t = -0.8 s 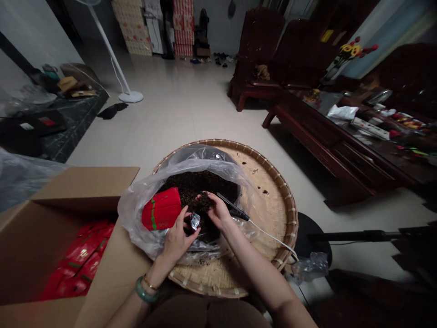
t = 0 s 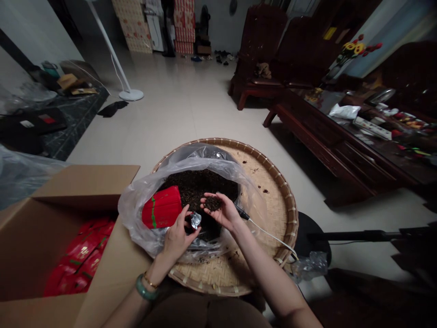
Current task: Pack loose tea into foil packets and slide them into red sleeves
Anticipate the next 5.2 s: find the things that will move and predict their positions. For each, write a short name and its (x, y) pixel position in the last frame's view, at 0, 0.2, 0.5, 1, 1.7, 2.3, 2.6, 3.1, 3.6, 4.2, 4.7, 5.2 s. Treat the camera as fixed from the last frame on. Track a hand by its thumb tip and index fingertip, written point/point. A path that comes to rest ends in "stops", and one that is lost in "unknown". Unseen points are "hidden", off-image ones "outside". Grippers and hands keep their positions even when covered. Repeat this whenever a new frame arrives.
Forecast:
red foil tea packet: (194, 220) (195, 222) (194, 219) (194, 219) (201, 220) (200, 221) (202, 221) (204, 221) (203, 220) (200, 218) stops
left hand: (196, 226)/(188, 205) (197, 228)/(189, 205) (198, 226)/(195, 209) (195, 219)/(195, 213) (198, 221)/(200, 223) (196, 218)/(198, 218) (200, 219)/(199, 217) (200, 220)/(200, 217) (198, 218)/(197, 214) (197, 218)/(195, 212) (194, 217)/(192, 212) (197, 219)/(195, 211)
right hand: (214, 194)/(206, 194) (215, 198)/(205, 201) (211, 202)/(203, 206) (211, 205)/(203, 207) (211, 209)/(205, 209) (206, 214)/(202, 218) (210, 227)/(201, 214) (207, 222)/(201, 215) (210, 222)/(201, 213) (208, 218)/(199, 214) (206, 218)/(200, 213) (204, 218)/(199, 210)

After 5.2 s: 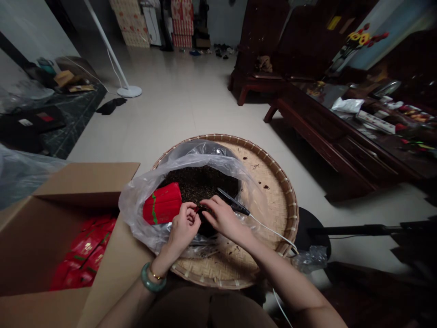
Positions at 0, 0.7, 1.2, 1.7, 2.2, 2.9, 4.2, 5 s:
red foil tea packet: (199, 213) (199, 214) (204, 214) (208, 211) (204, 220) (205, 224) (208, 221) (208, 227)
left hand: (197, 216)/(195, 207) (194, 214)/(192, 205) (205, 221)/(202, 212) (207, 219)/(206, 220) (201, 222)/(211, 215) (214, 230)/(210, 229) (208, 215)/(205, 211) (207, 216)/(206, 218)
right hand: (204, 214)/(198, 207) (203, 218)/(200, 210) (211, 205)/(212, 209) (214, 218)/(213, 207) (216, 229)/(212, 221) (212, 224)/(214, 225) (213, 212)/(215, 213) (210, 215)/(210, 214)

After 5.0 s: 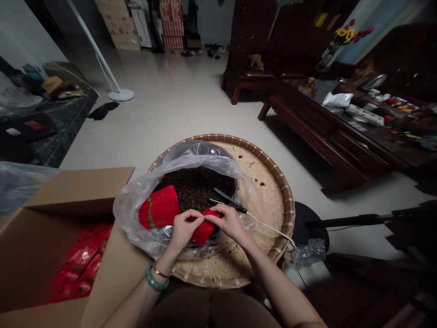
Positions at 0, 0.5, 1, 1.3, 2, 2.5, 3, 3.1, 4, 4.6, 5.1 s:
red foil tea packet: (205, 228) (206, 230) (206, 239) (207, 232) (201, 226) (204, 223) (204, 226) (204, 226) (204, 224) (208, 240) (206, 244)
black handheld heat sealer with white cord: (230, 202) (230, 202) (230, 202) (230, 202) (223, 200) (223, 201) (217, 208) (217, 210) (228, 200) (234, 219) (234, 219)
left hand: (204, 217)/(202, 219) (207, 219)/(206, 220) (217, 231)/(216, 230) (218, 228)/(214, 227) (213, 224)/(210, 221) (216, 225)/(208, 224) (215, 226)/(209, 225) (215, 226)/(209, 225) (214, 228)/(205, 226) (218, 248)/(211, 242) (214, 253)/(209, 245)
right hand: (206, 215)/(206, 215) (206, 216)/(208, 218) (204, 220)/(205, 222) (209, 209)/(208, 210) (222, 209)/(220, 195) (218, 208)/(215, 199) (215, 214)/(212, 206) (215, 214)/(212, 208) (222, 200)/(223, 191) (211, 214)/(212, 223) (215, 226)/(213, 230)

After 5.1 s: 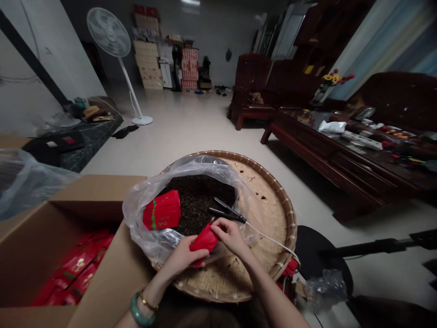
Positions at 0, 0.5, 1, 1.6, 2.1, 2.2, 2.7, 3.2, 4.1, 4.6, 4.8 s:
red foil tea packet: (203, 243) (221, 210) hidden hidden hidden hidden hidden hidden hidden hidden hidden
red foil packet with green stripe: hidden hidden hidden (165, 207) (165, 207) (168, 208) (191, 229) (192, 232) (195, 234) stops
left hand: (211, 252)/(206, 247) (207, 250)/(203, 246) (181, 229)/(183, 221) (168, 221)/(172, 213) (167, 218)/(169, 219) (173, 217)/(173, 219) (199, 213)/(189, 213) (199, 220)/(191, 219) (200, 223)/(195, 222) stops
right hand: (212, 223)/(211, 231) (226, 198)/(225, 203) (204, 206)/(203, 207) (206, 215)/(203, 217) (201, 220)/(197, 220) (198, 219)/(194, 212) (203, 217)/(195, 205) (201, 217)/(195, 207) (201, 217)/(196, 212) stops

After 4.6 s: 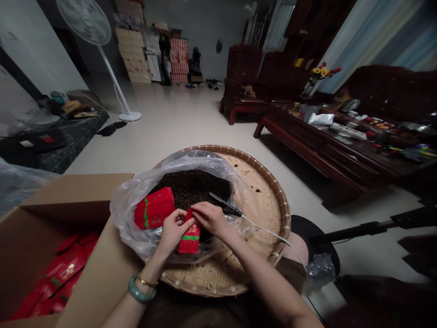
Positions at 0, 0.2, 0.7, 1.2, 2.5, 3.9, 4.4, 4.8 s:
red foil packet with green stripe: (190, 232) (190, 234) (192, 233) (194, 236) (191, 226) (203, 218) stops
left hand: (196, 220)/(189, 219) (195, 221)/(189, 220) (196, 219)/(190, 218) (196, 222)/(190, 221) (196, 216)/(193, 213) (197, 226)/(195, 208) (202, 229)/(206, 213) (197, 230)/(205, 213)
right hand: (194, 214)/(189, 209) (195, 215)/(189, 211) (197, 214)/(190, 210) (195, 216)/(189, 213) (198, 209)/(196, 209) (206, 214)/(199, 219) (205, 219)/(206, 229) (204, 215)/(204, 227)

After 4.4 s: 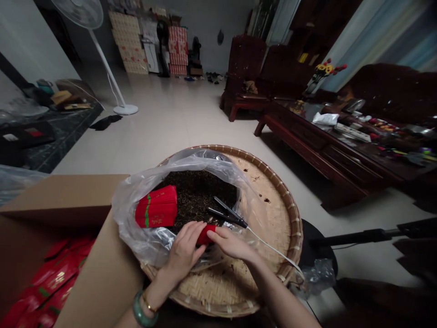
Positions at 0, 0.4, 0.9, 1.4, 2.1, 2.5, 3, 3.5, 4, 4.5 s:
red foil packet with green stripe: (205, 234) (204, 234) (205, 234) (194, 227) (184, 225) (183, 225) (182, 224) (187, 225) stops
left hand: (202, 241)/(207, 223) (197, 241)/(205, 223) (202, 240)/(206, 222) (194, 231)/(190, 219) (188, 227)/(180, 218) (187, 227)/(178, 218) (187, 227)/(178, 218) (189, 228)/(182, 218) stops
right hand: (206, 231)/(207, 243) (205, 228)/(205, 241) (208, 228)/(209, 242) (211, 220)/(206, 216) (193, 231)/(192, 218) (195, 231)/(193, 222) (198, 220)/(195, 211) (203, 219)/(203, 216) (222, 221)/(209, 207) (218, 204)/(214, 201)

